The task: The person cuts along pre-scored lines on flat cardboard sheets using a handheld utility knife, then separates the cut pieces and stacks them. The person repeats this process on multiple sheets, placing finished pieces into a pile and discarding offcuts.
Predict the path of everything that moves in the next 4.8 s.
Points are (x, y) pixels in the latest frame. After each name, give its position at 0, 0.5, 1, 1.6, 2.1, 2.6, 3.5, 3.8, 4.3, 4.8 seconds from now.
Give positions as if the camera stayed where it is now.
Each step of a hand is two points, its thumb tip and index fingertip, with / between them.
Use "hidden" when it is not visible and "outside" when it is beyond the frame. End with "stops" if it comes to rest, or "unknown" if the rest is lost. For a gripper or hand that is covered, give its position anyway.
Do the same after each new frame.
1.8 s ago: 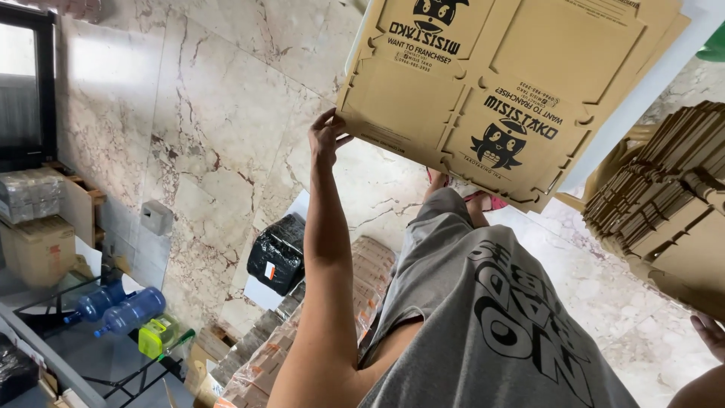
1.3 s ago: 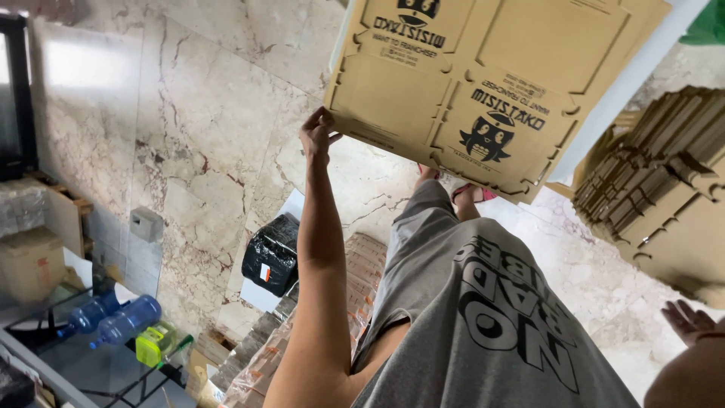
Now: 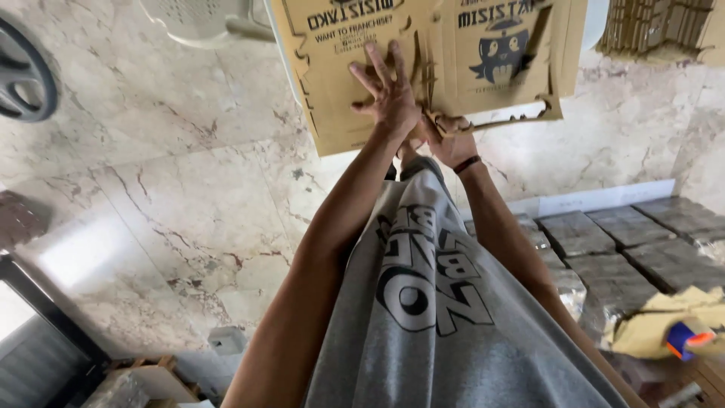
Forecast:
die-cut cardboard sheet frame: (428, 40) (425, 38) (412, 42) (420, 35) (418, 38) (429, 31) (417, 27) (416, 28) (422, 37) (423, 47)
left hand: (405, 108)/(397, 45) (420, 116)/(427, 60) (416, 121)/(414, 65) (425, 124)/(423, 65) (391, 112)/(417, 73) (414, 121)/(423, 69) (403, 115)/(409, 74) (411, 117)/(414, 76) (404, 122)/(425, 80) (406, 123)/(422, 73)
right hand: (422, 121)/(423, 128) (434, 123)/(443, 135) (430, 121)/(436, 119) (445, 115)/(434, 123) (432, 131)/(422, 125) (437, 114)/(433, 136) (420, 114)/(442, 125) (417, 111)/(446, 125) (427, 108)/(430, 112) (418, 141)/(449, 132)

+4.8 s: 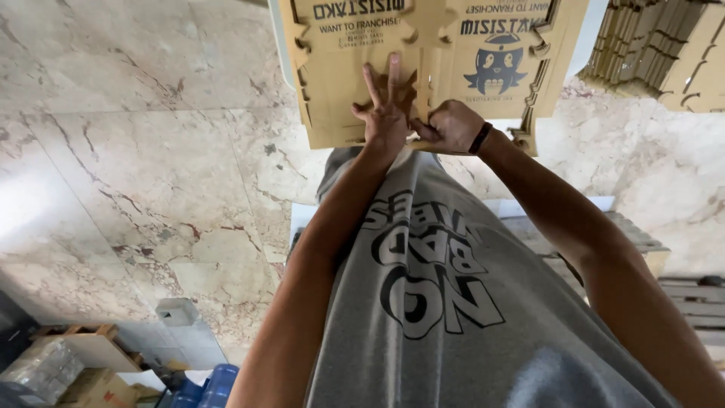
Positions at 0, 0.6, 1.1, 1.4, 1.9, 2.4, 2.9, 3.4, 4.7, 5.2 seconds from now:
die-cut cardboard sheet frame: (426, 48) (423, 43) (383, 68) (369, 71) (352, 63) (350, 59) (344, 61) (425, 32) (425, 23) (419, 11)
left hand: (398, 119)/(420, 72) (358, 101)/(394, 87) (332, 120)/(379, 124) (327, 105)/(376, 125) (338, 116)/(383, 113) (350, 100)/(384, 116) (335, 118)/(379, 127) (347, 175)/(350, 151) (343, 144)/(337, 122) (298, 70)/(288, 5)
right hand: (409, 141)/(440, 136) (426, 120)/(430, 147) (349, 132)/(339, 144) (346, 135)/(332, 153) (320, 140)/(310, 149) (325, 139)/(306, 139) (328, 153)/(306, 168) (302, 147)/(295, 146) (526, 80)/(562, 63) (552, 27)/outside

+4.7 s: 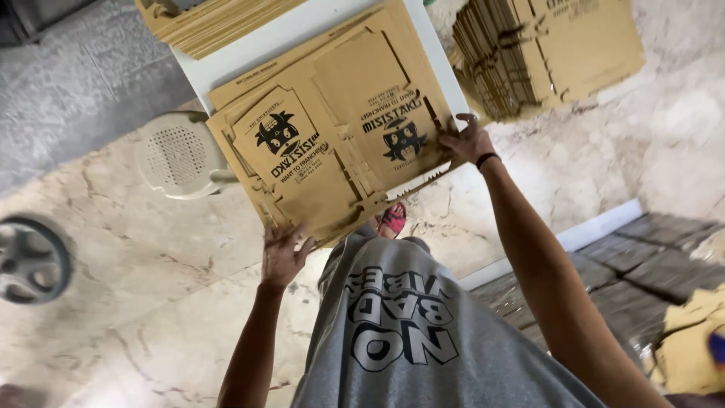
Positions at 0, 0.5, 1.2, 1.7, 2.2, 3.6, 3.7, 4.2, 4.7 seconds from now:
left hand: (313, 235)/(302, 220) (271, 202)/(253, 165) (262, 209)/(258, 168) (268, 200)/(261, 175) (268, 209)/(258, 176) (276, 203)/(260, 174) (275, 201)/(256, 171) (266, 206)/(261, 178) (255, 195)/(255, 177)
right hand: (434, 139)/(455, 118) (426, 102)/(408, 76) (442, 85)/(415, 77) (432, 92)/(414, 78) (433, 97)/(410, 79) (426, 91)/(411, 76) (424, 92)/(410, 75) (426, 92)/(408, 76) (438, 57)/(411, 59)

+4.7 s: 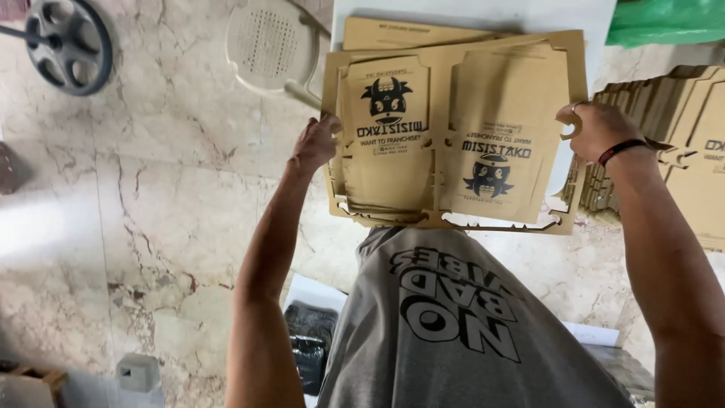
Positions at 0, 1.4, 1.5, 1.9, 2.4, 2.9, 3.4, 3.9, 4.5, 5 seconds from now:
die-cut cardboard sheet frame: (444, 134) outside outside outside outside stops
bunch of printed cardboard box blanks: (387, 142) (387, 142) (387, 142) (387, 142) (387, 142) (401, 144) (410, 152) (419, 164) stops
right hand: (587, 137)/(559, 119) outside outside outside unknown

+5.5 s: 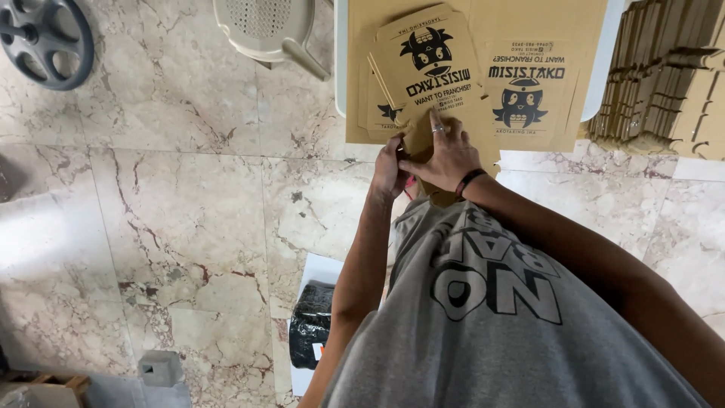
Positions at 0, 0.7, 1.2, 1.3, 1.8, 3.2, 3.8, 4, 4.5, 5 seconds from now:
bunch of printed cardboard box blanks: (437, 104) (428, 108) (390, 115) (358, 124) (442, 58) outside outside stops
single printed cardboard box blank: hidden (449, 92) (484, 43) (482, 31) hidden (494, 60) (468, 76) (452, 88) (461, 90) (558, 92)
left hand: (403, 126)/(415, 129) (406, 127)/(416, 134) (375, 147)/(378, 152) (338, 157)/(341, 179) (381, 97)/(365, 118) (715, 46)/(692, 11) (453, 5)/outside (450, 28)/outside (476, 37)/outside (558, 39)/(538, 35)
right hand: (397, 164)/(434, 111) (456, 125)/(460, 128) (528, 90)/(521, 59) (477, 112)/(469, 84) (565, 91)/(533, 84) outside (585, 151)/(594, 134) (519, 155)/(515, 156) (502, 157)/(501, 144) (605, 110)/(599, 119)

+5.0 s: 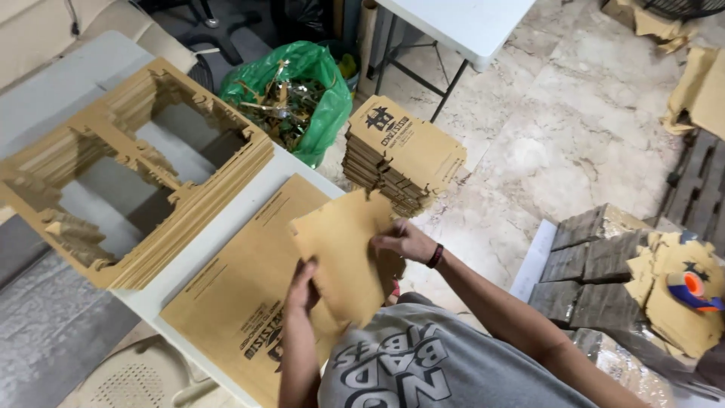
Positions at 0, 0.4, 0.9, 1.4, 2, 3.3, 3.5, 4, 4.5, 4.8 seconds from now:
single printed cardboard box blank: (349, 255) (371, 247) (388, 217) (392, 229) (396, 210) (331, 106) (310, 64) hidden hidden hidden
printed pre-scored cardboard sheet: (261, 289) (261, 289) (261, 289) (261, 289) (261, 289) (261, 289) (261, 289) (261, 289) (288, 287) (293, 283)
left hand: (314, 247)/(309, 245) (348, 237)/(334, 234) (417, 247)/(398, 221) (377, 230)/(368, 224) (377, 200)/(377, 187) (330, 112)/(327, 116) (320, 86)/(283, 91) (324, 254)/(299, 252) (266, 401)/outside outside
right hand: (374, 242)/(379, 246) (389, 231)/(394, 228) (380, 230)/(380, 232) (400, 212)/(401, 215) (403, 199)/(392, 195) (333, 87)/(332, 88) (318, 60)/(314, 55) (324, 45)/(335, 34) (392, 244)/(391, 235) (389, 255)/(393, 250)

